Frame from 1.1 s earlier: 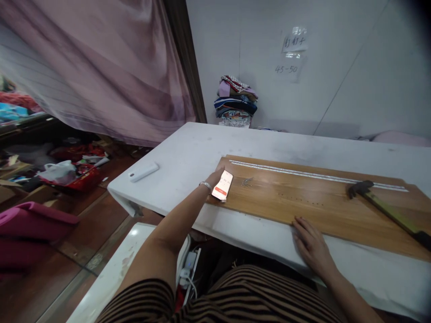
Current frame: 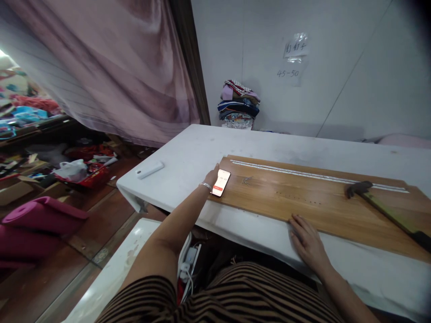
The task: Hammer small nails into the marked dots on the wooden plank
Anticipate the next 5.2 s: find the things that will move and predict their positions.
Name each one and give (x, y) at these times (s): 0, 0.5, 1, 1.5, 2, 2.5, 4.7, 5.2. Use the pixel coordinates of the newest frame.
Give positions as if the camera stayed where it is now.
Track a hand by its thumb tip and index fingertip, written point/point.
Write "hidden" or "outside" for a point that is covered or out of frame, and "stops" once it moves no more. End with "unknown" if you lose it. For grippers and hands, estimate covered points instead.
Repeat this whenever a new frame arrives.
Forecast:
claw hammer with yellow and black handle: (389, 214) (389, 214) (389, 214) (404, 226) (379, 229) (362, 230) stops
left hand: (220, 161)/(224, 174) (217, 167)/(221, 172) (275, 214)/(276, 214) (263, 216)/(265, 220) (263, 217)/(264, 221) (253, 200)/(256, 200) unknown
right hand: (292, 232)/(286, 220) (291, 230)/(284, 221) (310, 230)/(302, 219) (388, 219)/(392, 217) (365, 218)/(367, 220) (347, 212)/(353, 219) stops

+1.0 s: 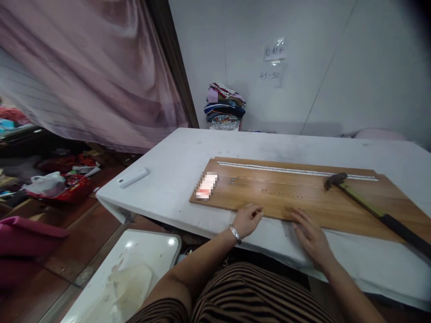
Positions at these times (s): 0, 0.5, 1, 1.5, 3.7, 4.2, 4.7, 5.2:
claw hammer with yellow and black handle: (374, 212) (376, 212) (356, 217) (342, 219) stops
left hand: (262, 212)/(264, 212) (252, 216)/(254, 219) (252, 217)/(253, 221) (242, 200)/(244, 200) unknown
right hand: (296, 224)/(289, 215) (364, 207)/(368, 205) (345, 208)/(347, 210) (329, 204)/(335, 210) stops

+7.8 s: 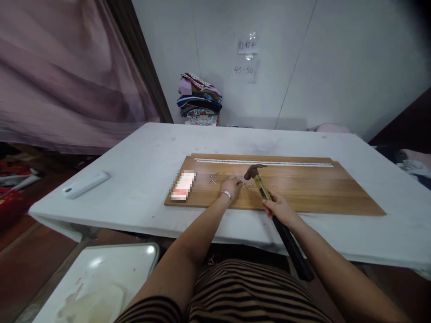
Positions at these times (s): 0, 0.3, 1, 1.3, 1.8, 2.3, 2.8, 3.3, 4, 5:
right hand: (260, 202)/(260, 196) (258, 203)/(252, 192) stops

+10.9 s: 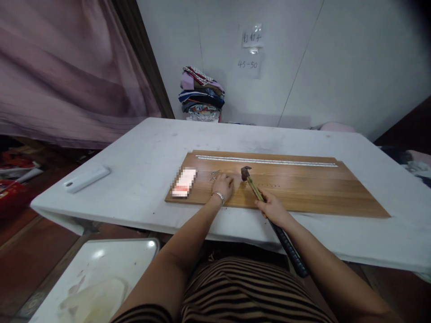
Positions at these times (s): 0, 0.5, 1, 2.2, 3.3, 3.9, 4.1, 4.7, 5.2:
claw hammer with yellow and black handle: (269, 212) (274, 196) (280, 176) (283, 185) (287, 188) stops

